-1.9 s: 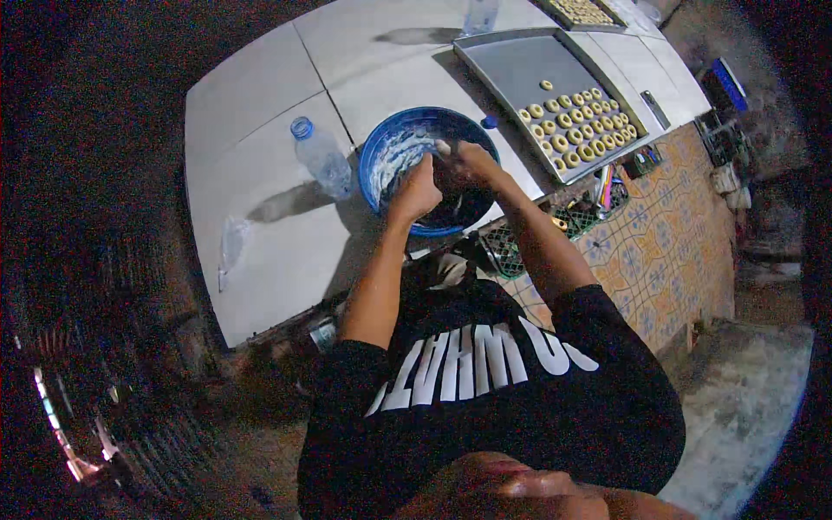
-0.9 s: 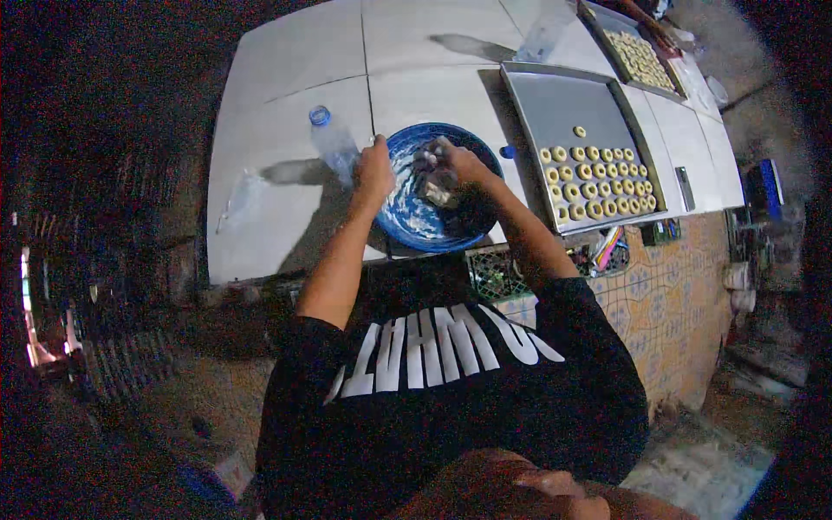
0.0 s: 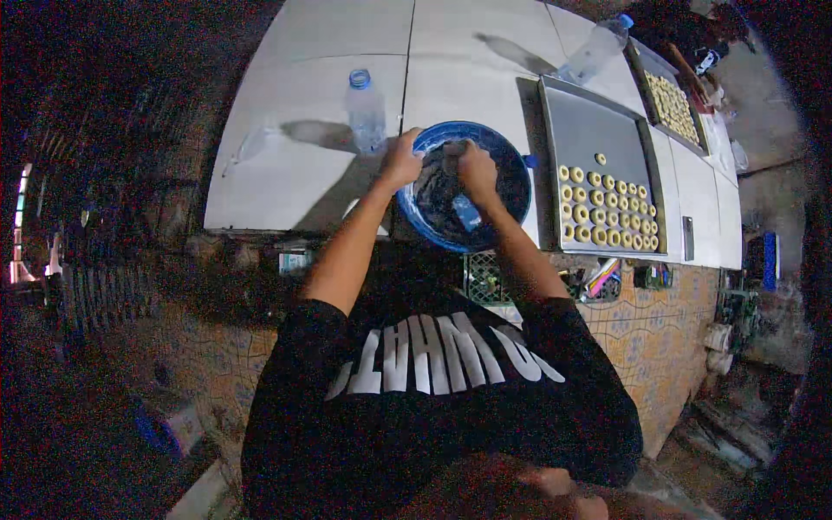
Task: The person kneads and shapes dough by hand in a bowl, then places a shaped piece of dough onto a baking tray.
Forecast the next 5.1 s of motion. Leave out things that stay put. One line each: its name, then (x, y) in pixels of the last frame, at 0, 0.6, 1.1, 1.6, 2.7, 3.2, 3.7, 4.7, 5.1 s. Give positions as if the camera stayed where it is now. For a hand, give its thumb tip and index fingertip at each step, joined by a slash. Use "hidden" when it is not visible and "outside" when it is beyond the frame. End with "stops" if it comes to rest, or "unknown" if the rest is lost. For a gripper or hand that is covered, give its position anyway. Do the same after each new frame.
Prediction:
blue plastic mixing bowl: (464, 186) (460, 169) (457, 169) (461, 163) (465, 176) (482, 174) (471, 176) (461, 164) (449, 159)
lump of pale dough: (451, 160) (424, 188) (434, 148) (429, 139) (429, 169) (456, 155) (443, 155) (431, 166) (415, 149)
left hand: (421, 155)/(425, 134) (409, 141)/(404, 121) (412, 141)/(409, 116) (410, 142)/(400, 118) (411, 154)/(406, 131) (428, 146)/(420, 120) (421, 145)/(417, 126) (412, 158)/(398, 129) (401, 158)/(395, 131)
right hand: (462, 151)/(465, 148) (424, 194)/(422, 173) (452, 166)/(457, 140) (434, 144)/(437, 130) (429, 180)/(444, 175) (460, 169)/(459, 160) (443, 174)/(444, 139) (446, 172)/(446, 164) (427, 144)/(436, 135)

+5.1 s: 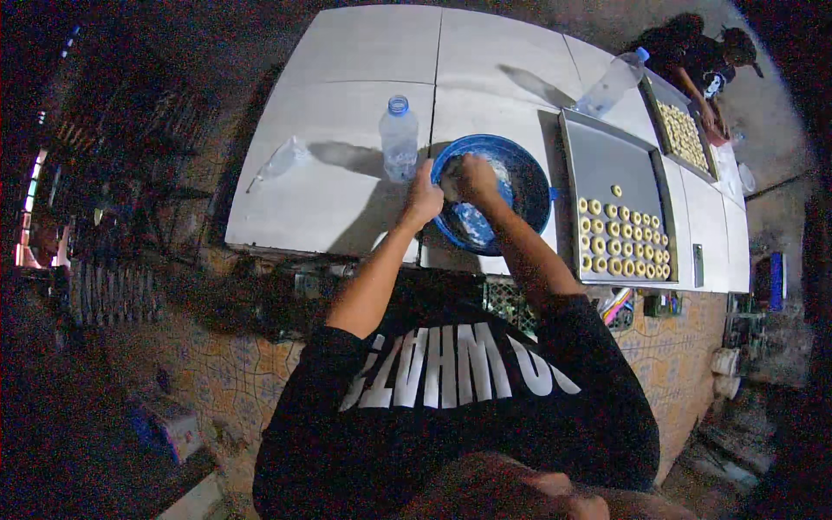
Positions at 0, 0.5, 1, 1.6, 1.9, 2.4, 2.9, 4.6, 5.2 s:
blue plastic mixing bowl: (489, 194) (501, 210) (502, 212) (502, 208) (496, 211) (495, 207) (490, 207) stops
lump of pale dough: (455, 179) (477, 192) (476, 186) (498, 186) (489, 212) (501, 218) (503, 214) (491, 208) (508, 206)
left hand: (443, 187)/(439, 159) (452, 193)/(447, 166) (452, 187)/(451, 163) (455, 188)/(449, 162) (444, 189)/(439, 158) (500, 231)/(514, 205) (507, 216)/(503, 209) (508, 209)/(501, 191) (513, 208)/(503, 205)
right hand: (467, 176)/(476, 169) (488, 188)/(491, 173) (480, 194)/(485, 178) (508, 186)/(500, 181) (501, 228)/(502, 220) (538, 221)/(555, 195) (529, 223)/(552, 196) (530, 228)/(529, 218) (526, 226)/(525, 222)

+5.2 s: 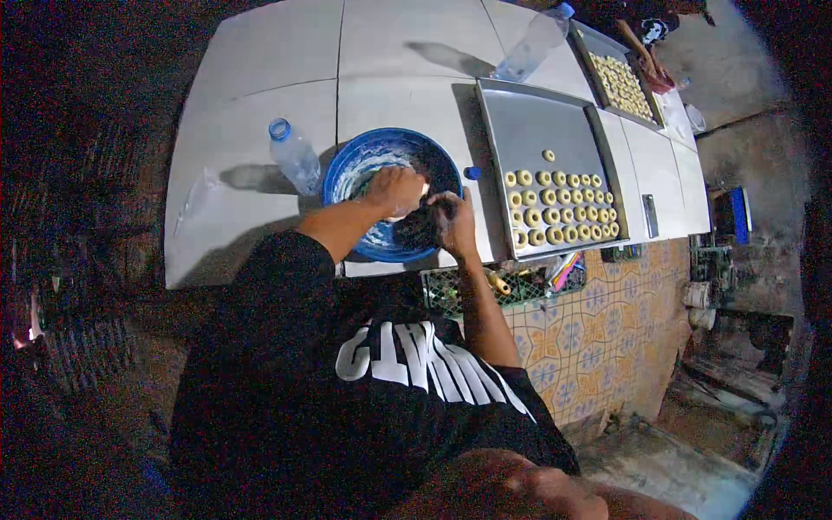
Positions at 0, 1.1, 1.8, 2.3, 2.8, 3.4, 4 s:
blue plastic mixing bowl: (393, 194) (409, 198) (395, 218) (393, 222) (401, 214) stops
lump of pale dough: (415, 191) (409, 208) (393, 234) (393, 238) (402, 226) (400, 232) (391, 239)
left hand: (419, 192)/(409, 191) (414, 204)/(416, 196) (429, 209)/(417, 199) (425, 201)/(416, 197) (432, 196)/(425, 189) (407, 227)/(398, 218) (404, 259)/(402, 228)
right hand: (437, 207)/(435, 203) (457, 220)/(458, 214) (444, 208)/(443, 198) (439, 207)/(434, 194) (460, 205)/(452, 191) (469, 201)/(465, 192) (463, 199)/(459, 193)

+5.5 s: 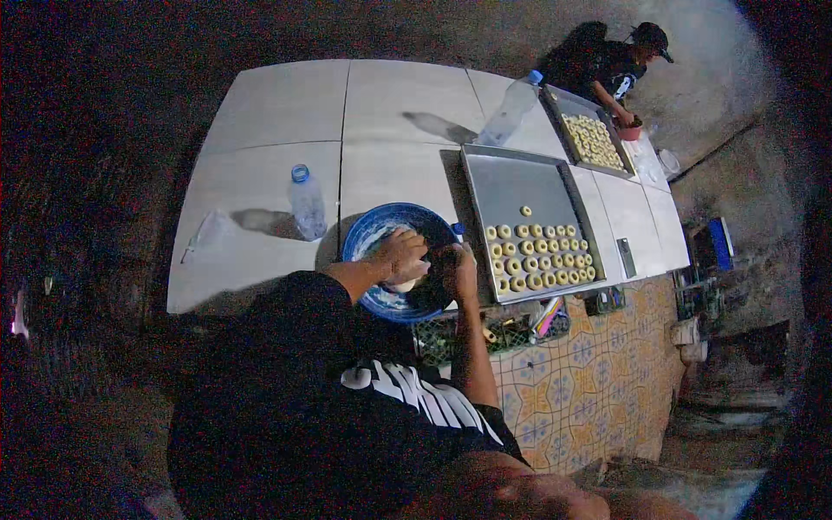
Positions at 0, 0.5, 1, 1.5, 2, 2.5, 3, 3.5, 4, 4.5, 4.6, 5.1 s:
blue plastic mixing bowl: (403, 261) (403, 257) (408, 259) (409, 264) (411, 263) (413, 259) (420, 262) (417, 259) (415, 261) (408, 256) (414, 254) (398, 249)
lump of pale dough: (404, 276) (407, 277) (406, 276) (402, 287) (402, 276) (398, 264) (396, 259) (405, 294) (395, 283) (380, 249) (386, 246) (386, 259)
left hand: (425, 269)/(422, 254) (406, 287)/(412, 258) (374, 276)/(378, 246) (359, 271)/(350, 227) (357, 273)/(353, 224) (363, 266)/(352, 222) (372, 252)/(362, 223) (372, 253)/(366, 217) (368, 249)/(363, 222) (358, 250)/(355, 218) (367, 250)/(360, 214) (352, 239)/(343, 213)
right hand: (454, 250)/(448, 250) (449, 263)/(454, 251) (406, 270)/(398, 251) (385, 279)/(387, 278) (385, 262)/(384, 241) (391, 224)/(392, 216) (397, 262)/(403, 239) (397, 295)/(400, 285) (398, 282)/(401, 266) (376, 246)/(386, 243) (384, 243)/(393, 241) (395, 251)/(396, 245)

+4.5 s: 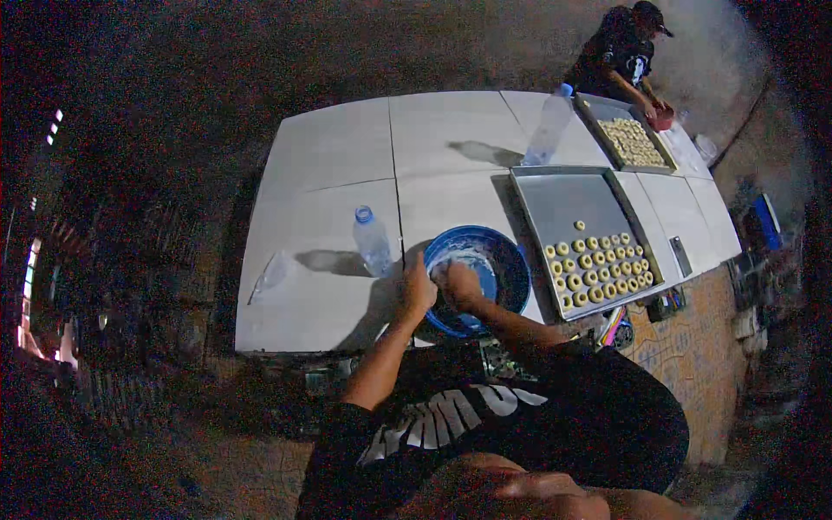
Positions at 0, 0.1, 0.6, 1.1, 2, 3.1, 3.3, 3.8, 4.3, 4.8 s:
blue plastic mixing bowl: (474, 281) (479, 278) (462, 275) (471, 285) (449, 270) (472, 281) (473, 282) (470, 282) (479, 280) (477, 285)
lump of pale dough: (445, 277) (450, 273) (452, 286) (446, 305) (429, 286) (441, 284) (446, 277) (478, 270) (476, 256) (492, 253)
left hand: (426, 279)/(419, 249) (433, 279)/(424, 244) (417, 270)/(406, 245) (423, 269)/(420, 250) (406, 270)/(390, 253) (423, 274)/(411, 252) (425, 275)/(411, 249) (418, 276)/(407, 252) (433, 288)/(423, 251) (472, 268)/(459, 242)
right hand: (441, 274)/(451, 270) (448, 271)/(456, 267) (460, 277)/(460, 271) (454, 307)/(455, 289) (437, 291)/(437, 279) (437, 277)/(444, 273) (446, 272)/(452, 260) (478, 282)/(488, 255) (479, 252)/(481, 242) (500, 249)/(495, 248)

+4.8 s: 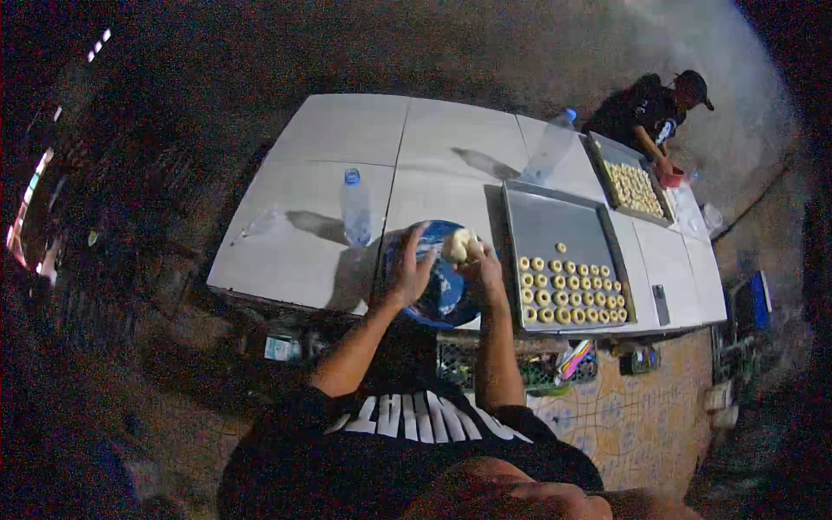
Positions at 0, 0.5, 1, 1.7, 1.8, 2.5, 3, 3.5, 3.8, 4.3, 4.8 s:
lump of pale dough: (462, 246) (453, 253) (476, 281) (453, 269) (451, 273) (469, 264) (423, 243) (450, 288) (441, 286) (444, 274) (493, 303)
left hand: (436, 251)/(429, 225) (468, 260)/(462, 246) (479, 286)/(479, 273) (474, 289)/(471, 225) (472, 275)/(466, 221) (483, 282)/(482, 244) (413, 229)/(426, 226) (455, 273)/(460, 282) (444, 266)/(445, 277) (464, 261)/(454, 270) (499, 312)/(498, 296)
right hand: (469, 242)/(465, 243) (489, 259)/(476, 264) (491, 257)/(471, 243) (457, 268)/(448, 249) (440, 278)/(438, 259) (491, 257)/(463, 249) (495, 267)/(455, 269) (477, 262)/(458, 291) (494, 245)/(483, 264) (475, 283)/(460, 274) (504, 297)/(486, 287)

